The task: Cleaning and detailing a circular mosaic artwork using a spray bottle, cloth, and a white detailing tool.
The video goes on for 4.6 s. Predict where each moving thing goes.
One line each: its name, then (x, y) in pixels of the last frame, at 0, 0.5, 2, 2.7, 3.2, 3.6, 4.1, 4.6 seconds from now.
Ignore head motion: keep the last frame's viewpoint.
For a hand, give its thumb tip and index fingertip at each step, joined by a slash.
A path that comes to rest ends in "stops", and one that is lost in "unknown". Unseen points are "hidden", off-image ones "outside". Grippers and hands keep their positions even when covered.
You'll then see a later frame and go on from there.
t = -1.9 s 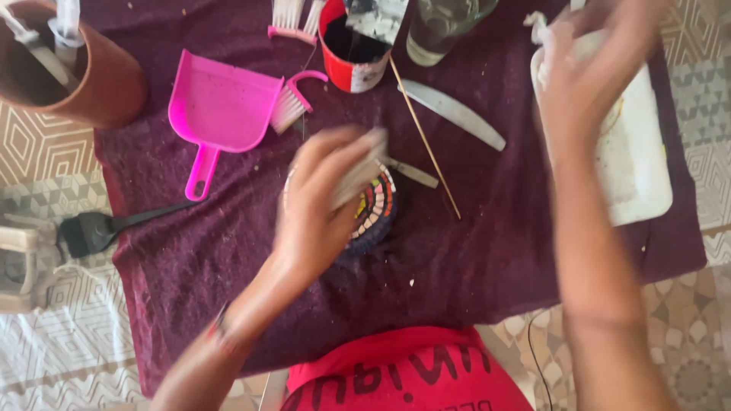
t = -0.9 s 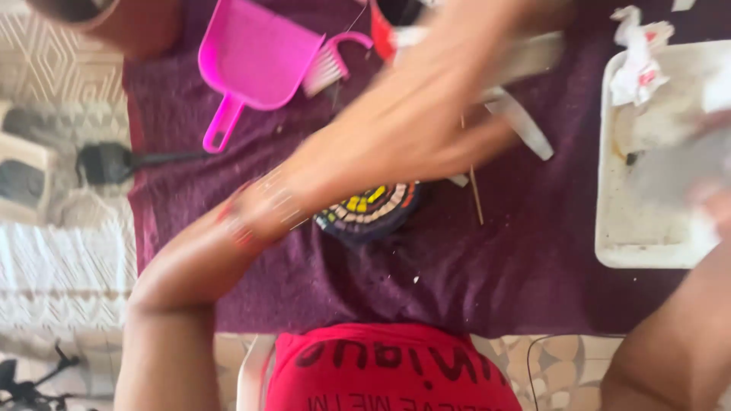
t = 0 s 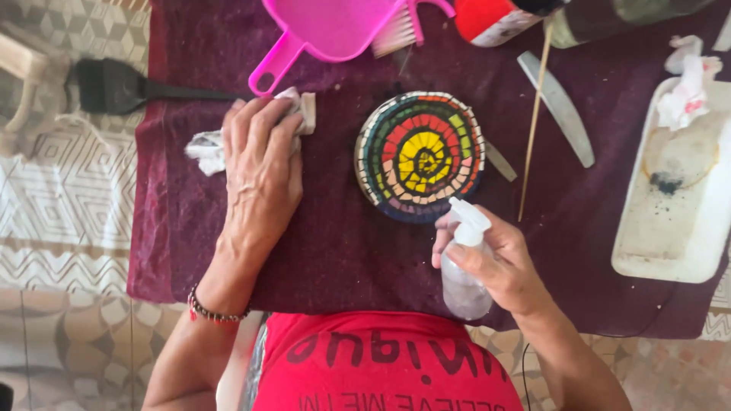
clear spray bottle: (466, 268) (483, 255) (513, 243) (469, 250) (451, 283) (517, 263) (486, 268) (484, 258)
stained white cloth: (257, 128) (268, 124) (267, 116) (266, 118) (268, 119) (270, 115) stops
left hand: (294, 140)/(300, 119) (281, 136)/(258, 110) (285, 138)/(283, 126) stops
right hand: (449, 250)/(437, 232) (471, 243)/(465, 209) (509, 217)/(498, 197) (443, 246)/(433, 203) (427, 283)/(419, 262) (494, 253)/(486, 221) (452, 272)/(444, 245) (452, 264)/(449, 231)

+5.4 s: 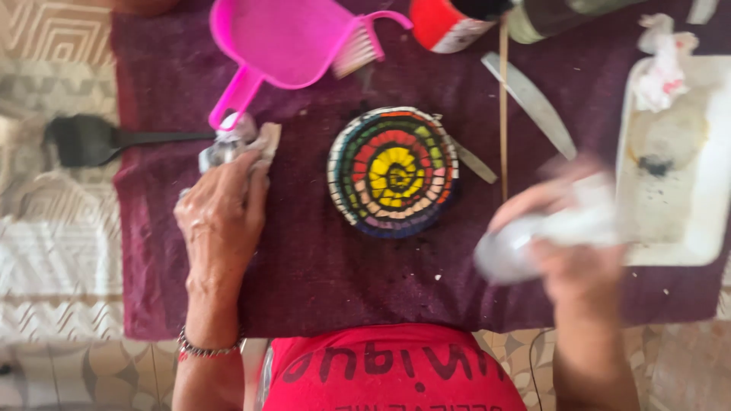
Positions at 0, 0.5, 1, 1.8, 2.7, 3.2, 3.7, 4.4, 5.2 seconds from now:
clear spray bottle: (539, 237) (626, 34) (619, 46) stops
stained white cloth: (238, 145) (209, 178) (316, 316) (275, 287) (391, 255) (491, 248) (436, 340) (412, 134) (390, 184)
left hand: (255, 167)/(256, 156) (157, 176)/(146, 152) (212, 338)/(230, 278) (162, 303)/(158, 283) (348, 312)/(310, 169) (407, 357)/(403, 338) outside/(401, 370) (282, 199)/(264, 172) (277, 196)/(269, 174)
right hand: (539, 229)/(574, 185) outside (582, 346)/(548, 237) (418, 328)/(410, 307) (475, 340)/(451, 314) (543, 259)/(600, 171) (474, 394)/(424, 302) (422, 159)/(411, 145) (396, 190)/(387, 190)

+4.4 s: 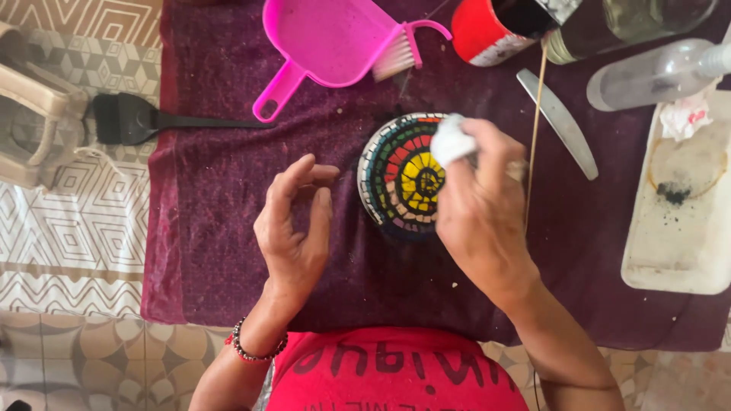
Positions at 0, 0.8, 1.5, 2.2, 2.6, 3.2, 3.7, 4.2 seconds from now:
stained white cloth: (452, 142) (421, 188) (380, 164) (379, 162) (412, 217) (399, 200) (423, 189) (419, 218)
left hand: (319, 192)/(309, 163) (314, 189)/(310, 166) (337, 204)/(321, 149) (334, 205)/(317, 151) (337, 207)/(315, 146) (333, 213)/(311, 141) (335, 214)/(316, 142) (335, 214)/(318, 143)
right hand: (460, 166)/(451, 151) (427, 194)/(418, 193) (384, 168)/(386, 166) (380, 168)/(385, 167) (406, 223)/(421, 234) (371, 215)/(376, 213) (430, 194)/(434, 207) (414, 226)/(420, 233)

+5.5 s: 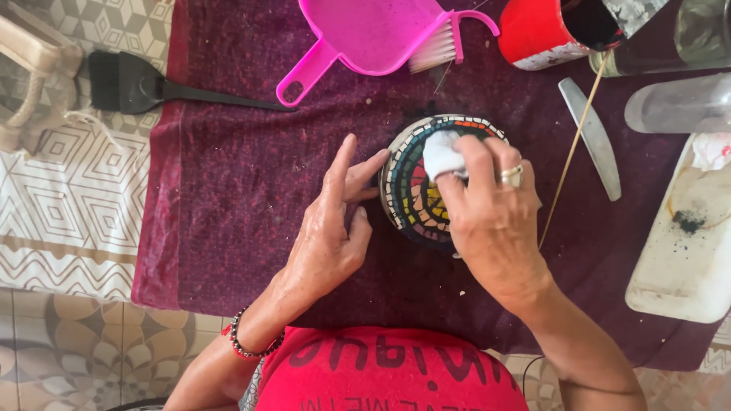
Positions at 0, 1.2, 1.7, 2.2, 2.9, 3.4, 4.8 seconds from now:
stained white cloth: (443, 155) (452, 149) (442, 210) (449, 218) (476, 228) (485, 135) (503, 205)
right hand: (436, 168)/(448, 170) (455, 158)/(458, 160) (444, 217)/(448, 222) (442, 223)/(448, 225) (468, 234)/(470, 223) (485, 144)/(489, 147) (507, 215)/(505, 217)

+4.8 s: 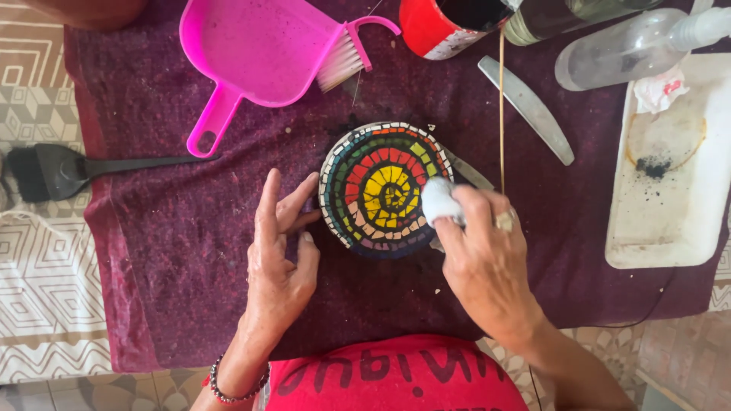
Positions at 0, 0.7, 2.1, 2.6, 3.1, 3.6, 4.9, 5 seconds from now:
stained white cloth: (440, 201) (450, 212) (417, 151) (387, 152) (443, 164) (370, 158) (522, 230) (518, 238)
left hand: (306, 239)/(277, 175) (304, 239)/(273, 173) (304, 238)/(272, 172) (303, 238)/(273, 172) (304, 236)/(273, 171) (304, 239)/(272, 171) (442, 284)/(449, 273) (443, 275)/(449, 264)
right hand: (446, 210)/(444, 213) (462, 214)/(452, 221) (435, 152)/(418, 153) (403, 151)/(393, 161) (461, 164)/(444, 173) (390, 160)/(378, 171) (511, 250)/(536, 184) (500, 247)/(531, 188)

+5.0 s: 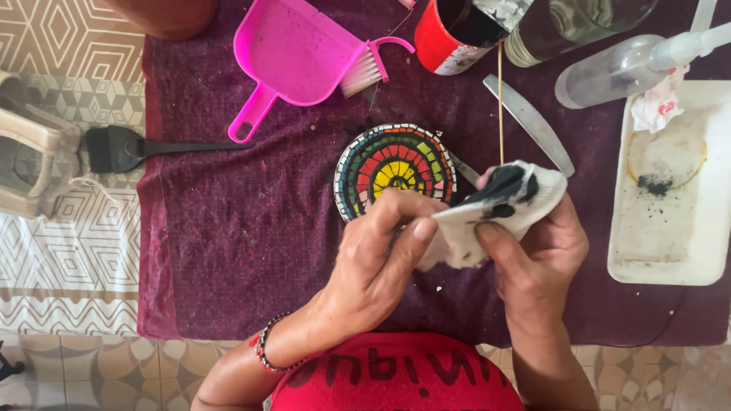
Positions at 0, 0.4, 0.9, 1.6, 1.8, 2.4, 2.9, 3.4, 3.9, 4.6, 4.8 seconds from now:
stained white cloth: (497, 211) (485, 262) (530, 177) (465, 199) (449, 165) (444, 200) (438, 217) (432, 180) (470, 214) (455, 219) (439, 243)
left hand: (425, 226)/(433, 224) (472, 238)/(477, 234) (340, 202)/(341, 184) (342, 190)/(336, 151) (343, 189)/(336, 150) (341, 190)/(333, 149) (342, 191)/(332, 150) (343, 194)/(330, 152) (326, 187)/(325, 152) stops
right hand: (486, 226)/(516, 178) (482, 267)/(480, 274) (514, 187)/(519, 173) (459, 200)/(459, 209) (452, 167)/(448, 175) (442, 204)/(446, 209) (436, 222)/(440, 225) (428, 195)/(432, 192) (467, 220)/(473, 213) (452, 223)/(456, 228) (443, 244)/(448, 245)

